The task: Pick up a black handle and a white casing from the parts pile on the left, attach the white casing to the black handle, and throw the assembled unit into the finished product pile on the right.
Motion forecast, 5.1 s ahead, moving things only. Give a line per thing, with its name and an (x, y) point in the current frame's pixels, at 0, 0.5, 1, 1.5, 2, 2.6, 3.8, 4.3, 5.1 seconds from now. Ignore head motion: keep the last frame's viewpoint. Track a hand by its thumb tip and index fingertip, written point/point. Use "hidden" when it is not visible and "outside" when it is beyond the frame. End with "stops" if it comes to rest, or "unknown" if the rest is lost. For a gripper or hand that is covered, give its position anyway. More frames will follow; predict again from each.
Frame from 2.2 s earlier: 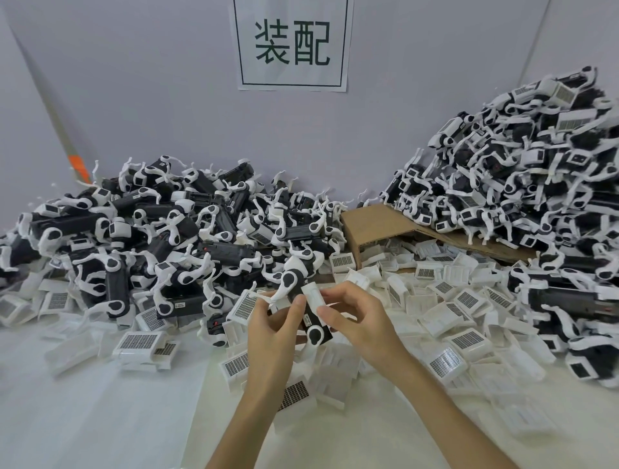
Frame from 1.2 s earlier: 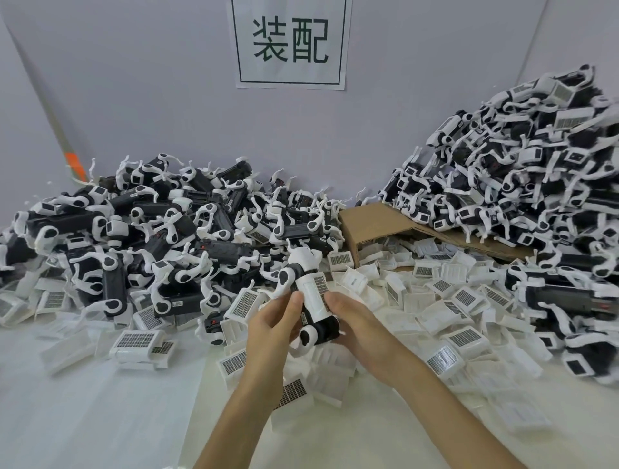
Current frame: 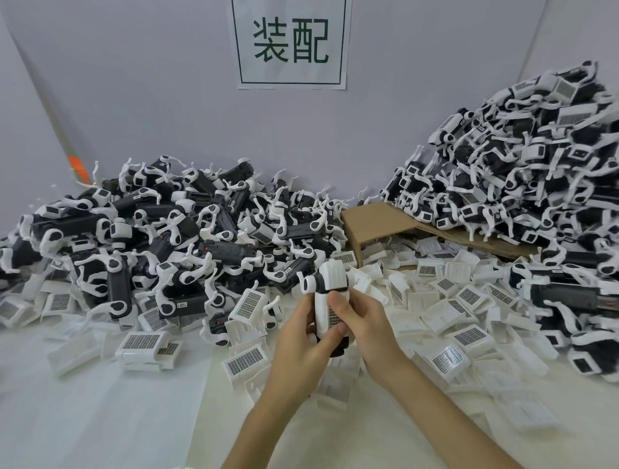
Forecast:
black handle with white legs: (330, 308) (331, 320) (406, 167) hidden hidden hidden hidden hidden hidden
white casing with grid label: (328, 311) (333, 326) (427, 163) hidden hidden hidden hidden hidden hidden
black handle with white legs: hidden hidden hidden hidden hidden hidden hidden (160, 199) (291, 267)
white casing with grid label: (249, 307) (249, 307) (249, 307) (249, 301) (277, 288) (331, 325) (363, 315) (366, 311) (376, 284)
left hand: (343, 322)/(339, 301) (327, 302)/(333, 329) (251, 312)/(227, 287) (259, 312)/(234, 298) (289, 300)/(270, 278) (207, 290)/(174, 280) (211, 281)/(178, 252) (180, 181)/(133, 174) (269, 265)/(308, 278)
right hand: (327, 289)/(316, 293) (337, 301)/(330, 263) (432, 161)/(423, 161) (345, 238)/(345, 218) (358, 326)/(364, 319) (347, 326)/(343, 309) (346, 320)/(348, 317) (346, 313)/(347, 314) (345, 290)/(366, 285)

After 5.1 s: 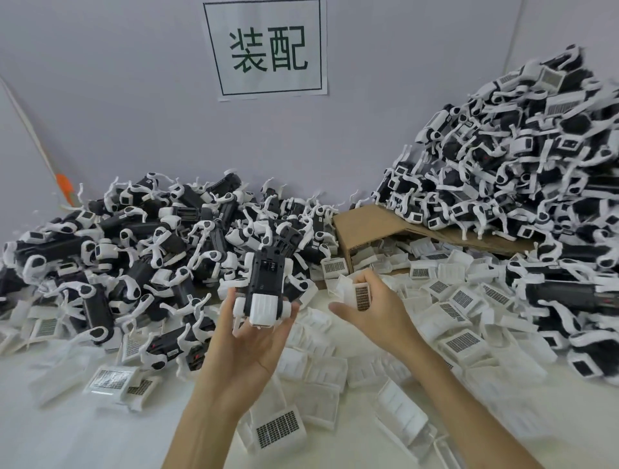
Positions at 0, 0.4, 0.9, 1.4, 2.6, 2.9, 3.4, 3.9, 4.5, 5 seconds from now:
black handle with white legs: (266, 282) (280, 297) (306, 312) (313, 314) (296, 320) (303, 324) (289, 318) (300, 328) (291, 323) (291, 321)
white casing with grid label: (356, 294) (348, 304) (337, 319) (315, 291) (327, 320) (334, 309) (334, 298) (323, 323) (307, 309) (299, 316)
left hand: (240, 282)/(286, 292) (255, 296)/(277, 286) (295, 311)/(303, 298) (326, 347)/(301, 299) (313, 337)/(308, 311) (319, 336)/(315, 314) (304, 323)/(303, 309) (314, 325)/(315, 310) (300, 314)/(308, 306) (296, 312)/(307, 307)
right hand: (328, 301)/(350, 294) (324, 312)/(316, 288) (299, 325)/(301, 294) (322, 295)/(323, 292) (321, 291)/(312, 304) (333, 283)/(316, 272) (327, 295)/(317, 284) (318, 299)/(308, 294) (308, 310)/(308, 298) (310, 306)/(303, 300)

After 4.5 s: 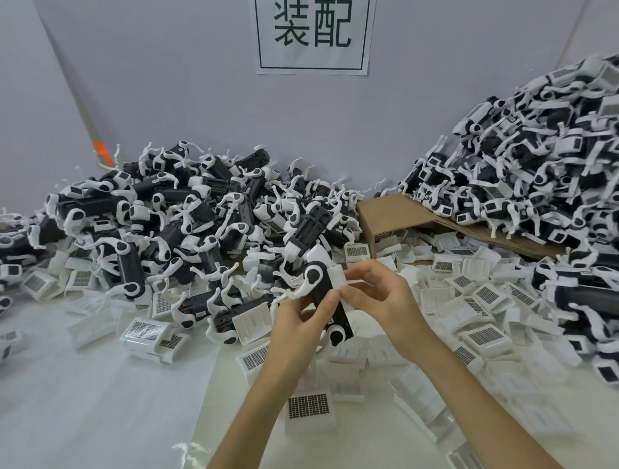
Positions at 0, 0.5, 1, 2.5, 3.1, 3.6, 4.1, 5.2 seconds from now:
black handle with white legs: (324, 296) (324, 295) (327, 287) (311, 293) (340, 293) (330, 290) (330, 287) (302, 292)
white casing with grid label: (339, 285) (332, 291) (335, 284) (311, 292) (342, 296) (334, 299) (334, 297) (293, 295)
left hand: (336, 288)/(339, 282) (332, 286)/(340, 283) (327, 278)/(340, 279) (301, 276)/(318, 298) (357, 307)/(350, 289) (343, 314)/(339, 287) (330, 313)/(334, 283) (281, 271)/(326, 277)
right hand: (342, 286)/(340, 275) (344, 282)/(336, 276) (337, 281)/(319, 281) (318, 298)/(298, 299) (348, 269)/(324, 281) (330, 288)/(324, 275) (320, 297)/(323, 270) (298, 317)/(308, 293)

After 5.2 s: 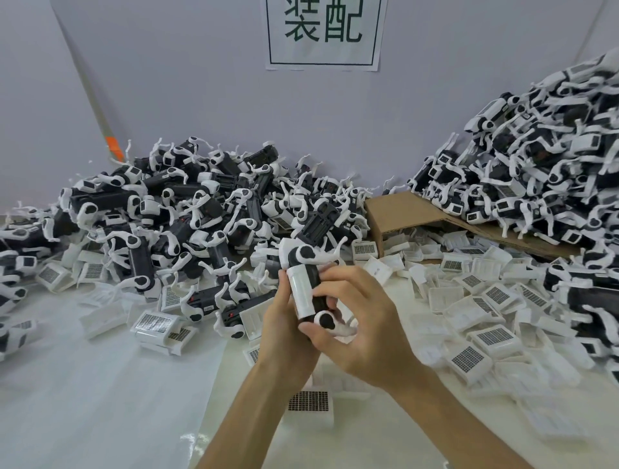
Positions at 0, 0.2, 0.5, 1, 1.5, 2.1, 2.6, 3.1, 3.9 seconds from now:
black handle with white legs: (309, 288) (314, 273) (310, 280) (315, 271) (343, 288) outside hidden hidden hidden
white casing with grid label: (301, 291) (317, 276) (307, 277) (319, 280) (349, 294) hidden hidden hidden hidden
black handle with white legs: (318, 223) (318, 223) (318, 223) (318, 223) (318, 223) (318, 223) (318, 223) (306, 226) (308, 270)
left hand: (289, 266)/(334, 273) (322, 278)/(326, 266) (314, 280)/(322, 270) (328, 286)/(323, 271) (305, 278)/(298, 263) (292, 284)/(295, 278) (304, 298)/(293, 274) (305, 298)/(293, 273) (335, 279)/(305, 257)
right hand: (306, 313)/(316, 289) (340, 281)/(341, 262) (312, 318)/(317, 272) (339, 286)/(348, 248) (363, 272)/(358, 282) (503, 40)/(498, 48) (300, 258)/(328, 221) (310, 217)/(333, 191) (339, 266)/(344, 271)

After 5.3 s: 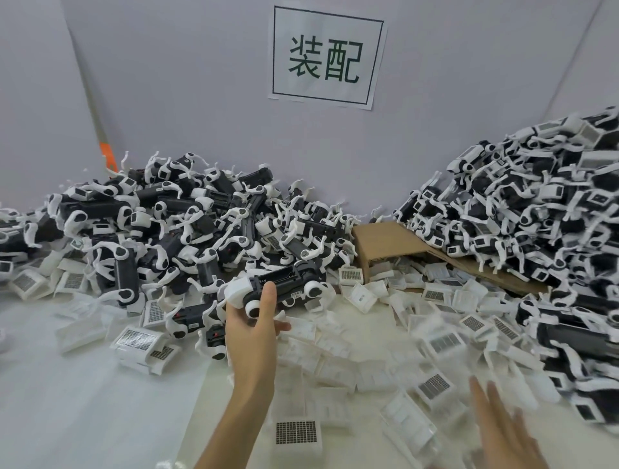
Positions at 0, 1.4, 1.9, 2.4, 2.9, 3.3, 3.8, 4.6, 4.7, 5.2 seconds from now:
black handle with white legs: (276, 287) (317, 303) (347, 329) (350, 331) (363, 349) (358, 359) (359, 367) (359, 338) stops
white casing with grid label: hidden (420, 340) (405, 319) (389, 325) (374, 341) (363, 346) (359, 357) (361, 344) (360, 345) (356, 346)
left hand: (268, 282)/(263, 290) (313, 300)/(298, 297) (353, 329)/(325, 300) (356, 326)/(335, 306) (365, 338)/(348, 329) (350, 329)/(336, 346) (346, 327)/(333, 354) (372, 339)/(345, 296) (361, 339)/(348, 306) (352, 342)/(343, 313)
right hand: (500, 464)/(470, 377) (434, 326)/(403, 315) (413, 316)/(404, 301) (395, 323)/(383, 297) (381, 327)/(355, 311) (365, 336)/(341, 330) (361, 345)/(341, 337) (362, 342)/(370, 311) (362, 346)/(367, 309) (356, 344)/(364, 308)

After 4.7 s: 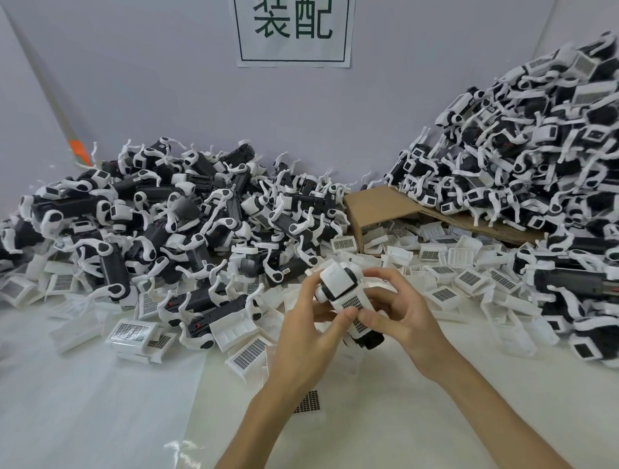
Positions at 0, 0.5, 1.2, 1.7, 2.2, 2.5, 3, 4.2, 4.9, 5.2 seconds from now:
black handle with white legs: (349, 306) (346, 305) (356, 330) outside hidden hidden hidden hidden hidden hidden
white casing with grid label: (354, 311) (351, 313) (357, 329) outside hidden hidden hidden hidden hidden hidden
black handle with white legs: hidden hidden (285, 218) (285, 218) (285, 218) (285, 218) (281, 209) (281, 258) (281, 276) (292, 282)
left hand: (355, 306)/(339, 274) (346, 309)/(335, 283) (337, 294)/(346, 279) (295, 295)/(308, 295) (292, 297)/(304, 294) (289, 297)/(301, 293) (289, 298)/(300, 296) (289, 270)/(300, 270) stops
right hand: (356, 312)/(359, 275) (350, 311)/(355, 275) (373, 301)/(354, 283) (539, 21)/(508, 37) (328, 245)/(337, 212) (286, 264)/(305, 225) (301, 208)/(289, 210) (312, 273)/(308, 276) (347, 309)/(368, 266) (366, 319)/(355, 309)

